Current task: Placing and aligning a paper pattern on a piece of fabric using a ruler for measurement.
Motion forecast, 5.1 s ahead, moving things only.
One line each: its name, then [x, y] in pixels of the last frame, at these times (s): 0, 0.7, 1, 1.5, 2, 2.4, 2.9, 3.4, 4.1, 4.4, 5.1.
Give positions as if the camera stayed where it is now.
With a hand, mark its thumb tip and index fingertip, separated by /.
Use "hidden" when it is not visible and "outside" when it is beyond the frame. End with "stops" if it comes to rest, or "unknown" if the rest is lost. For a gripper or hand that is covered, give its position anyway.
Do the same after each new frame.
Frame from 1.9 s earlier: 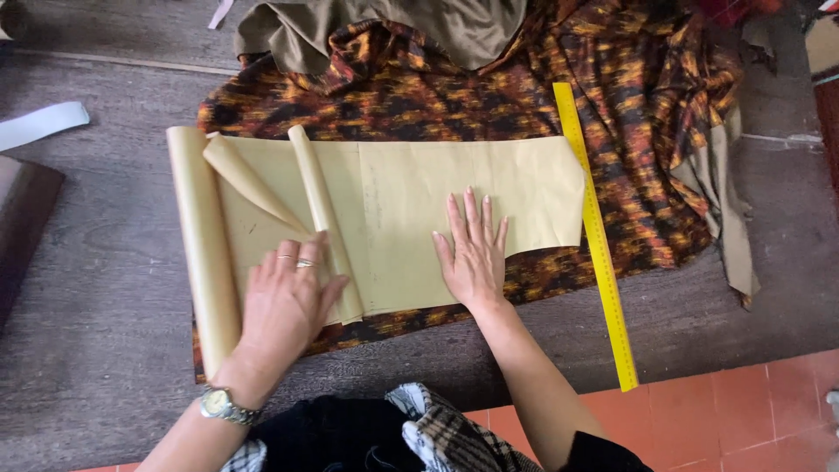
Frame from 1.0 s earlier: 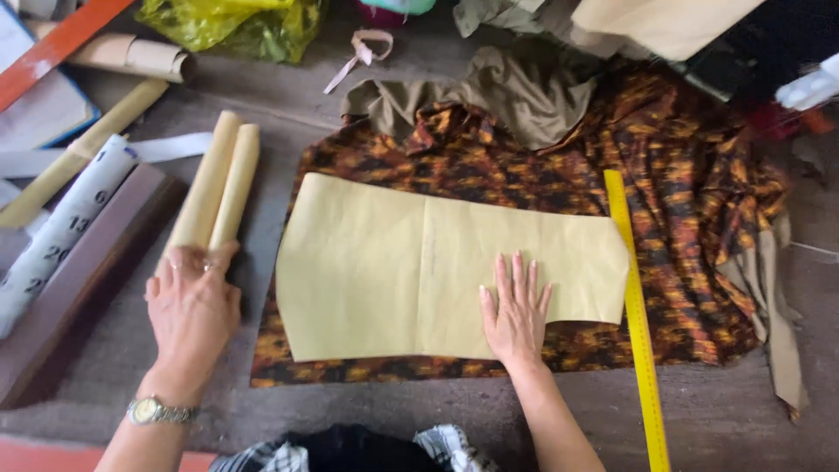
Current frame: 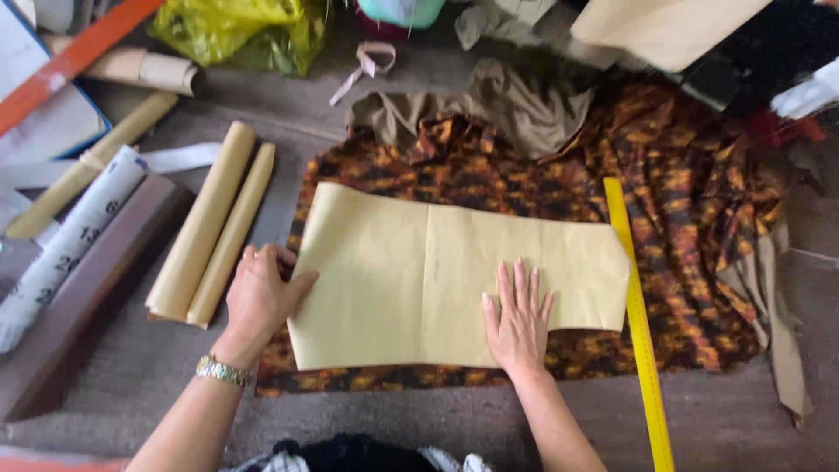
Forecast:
flat tan paper pattern piece: [452, 282] [448, 285] [447, 285] [440, 283] [439, 284] [435, 287] [429, 288] [425, 291] [425, 288] [447, 280] [447, 280]
left hand: [316, 281]/[288, 266] [301, 280]/[304, 222] [314, 244]/[311, 202] [308, 269]/[300, 223] [297, 330]/[295, 281] [296, 335]/[294, 286] [294, 340]/[295, 285] [283, 320]/[337, 270] [306, 305]/[339, 255] [324, 314]/[344, 254] [296, 300]/[345, 252]
right hand: [486, 297]/[502, 264] [487, 297]/[505, 261] [487, 296]/[505, 261] [490, 295]/[506, 262] [488, 299]/[506, 265] [488, 301]/[507, 267] [488, 299]/[511, 267] [491, 300]/[511, 265] [566, 307]/[575, 289] [648, 348]/[668, 337] [658, 356]/[661, 359]

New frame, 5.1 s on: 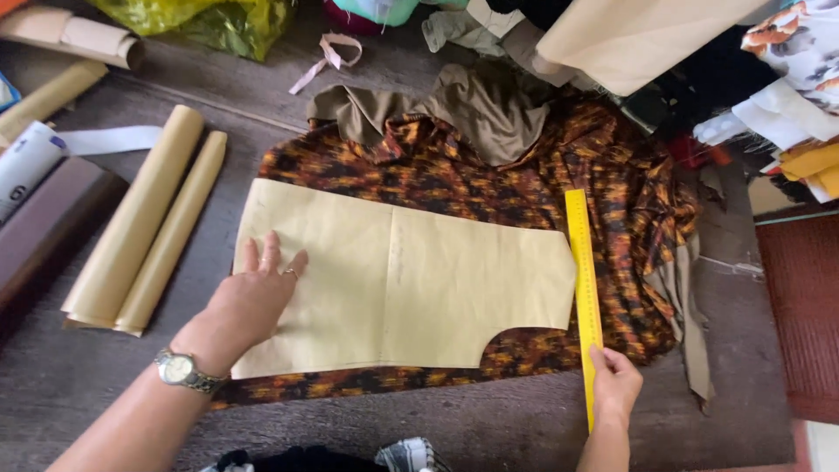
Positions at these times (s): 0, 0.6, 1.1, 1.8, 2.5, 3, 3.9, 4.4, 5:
yellow straight ruler: [589, 308] [500, 258] [400, 288] [399, 304] [342, 341] [301, 343] [246, 370] [260, 400] [224, 386]
left hand: [250, 300]/[305, 250] [273, 325]/[295, 261] [268, 337]/[286, 269] [262, 345]/[273, 301] [323, 308]/[318, 319] [291, 312]/[293, 327] [230, 333]/[241, 327] [264, 391]/[241, 372] [232, 360]/[214, 351]
right hand: [594, 350]/[596, 352] [497, 313]/[515, 290] [415, 323]/[426, 294] [418, 335]/[416, 300] [370, 353]/[360, 328] [380, 323]/[374, 281] [376, 331]/[366, 291] [370, 320]/[360, 280] [369, 320]/[360, 279]

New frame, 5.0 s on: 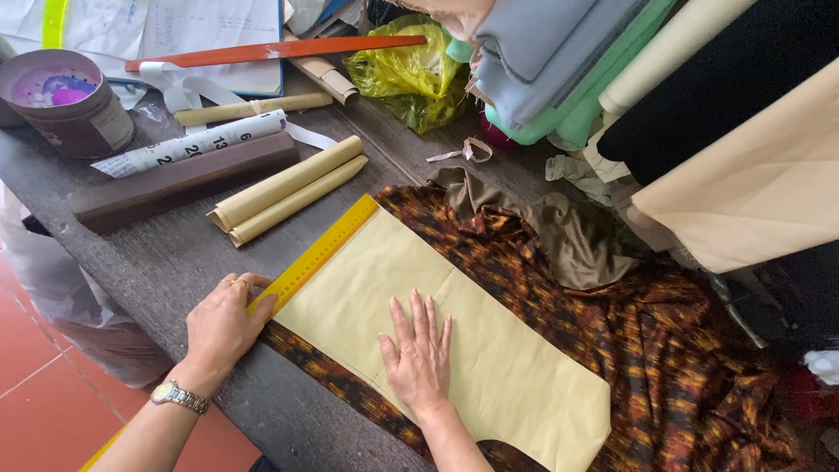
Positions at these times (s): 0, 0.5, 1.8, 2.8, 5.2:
yellow straight ruler: [256, 309] [242, 330] [246, 327] [280, 288] [289, 271]
left hand: [272, 297]/[266, 286] [247, 297]/[236, 283] [264, 298]/[245, 277] [257, 330]/[287, 282] [254, 300]/[272, 287]
right hand: [381, 337]/[394, 298] [381, 337]/[393, 299] [376, 342]/[388, 305] [380, 331]/[394, 292] [364, 267]/[380, 238]

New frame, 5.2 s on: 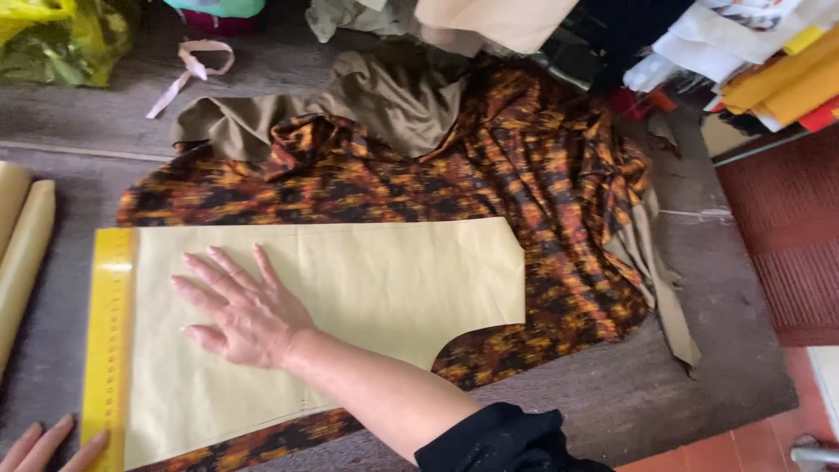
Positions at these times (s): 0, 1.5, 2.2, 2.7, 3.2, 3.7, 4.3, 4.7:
yellow straight ruler: [105, 393] [100, 403] [99, 406] [100, 405] [98, 406] [97, 421] [99, 432] [93, 443]
left hand: [91, 464]/[100, 431] outside/[90, 435] outside/[90, 438] outside/[88, 440] outside/[86, 437] outside/[84, 444] outside/[78, 451] outside/[71, 457]
right hand: [185, 329]/[174, 277] [182, 334]/[169, 279] [182, 334]/[169, 281] [182, 335]/[168, 281] [181, 335]/[167, 283] [181, 337]/[165, 282] [174, 340]/[158, 289] [168, 343]/[151, 291]

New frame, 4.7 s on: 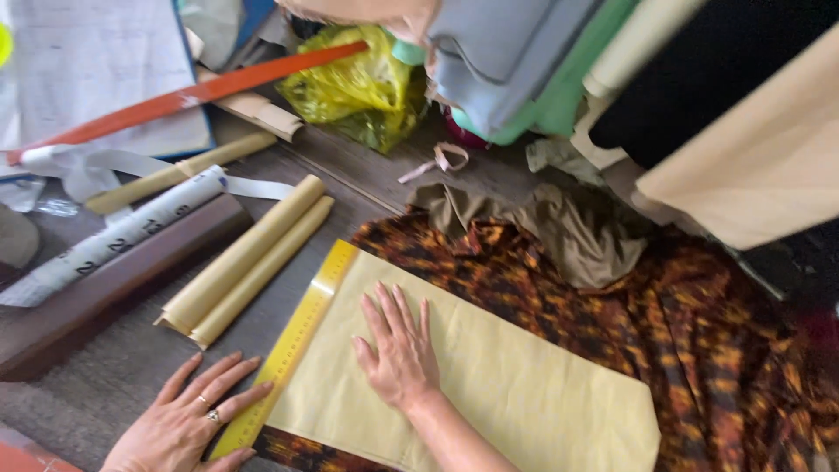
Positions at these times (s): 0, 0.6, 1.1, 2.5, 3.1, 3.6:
yellow straight ruler: [269, 383] [267, 390] [262, 393] [255, 402] [283, 356] [283, 356]
left hand: [253, 453]/[270, 385] [258, 452]/[270, 388] [254, 443]/[267, 386] [246, 454]/[267, 385] [215, 386]/[220, 352] [151, 180]/[158, 175]

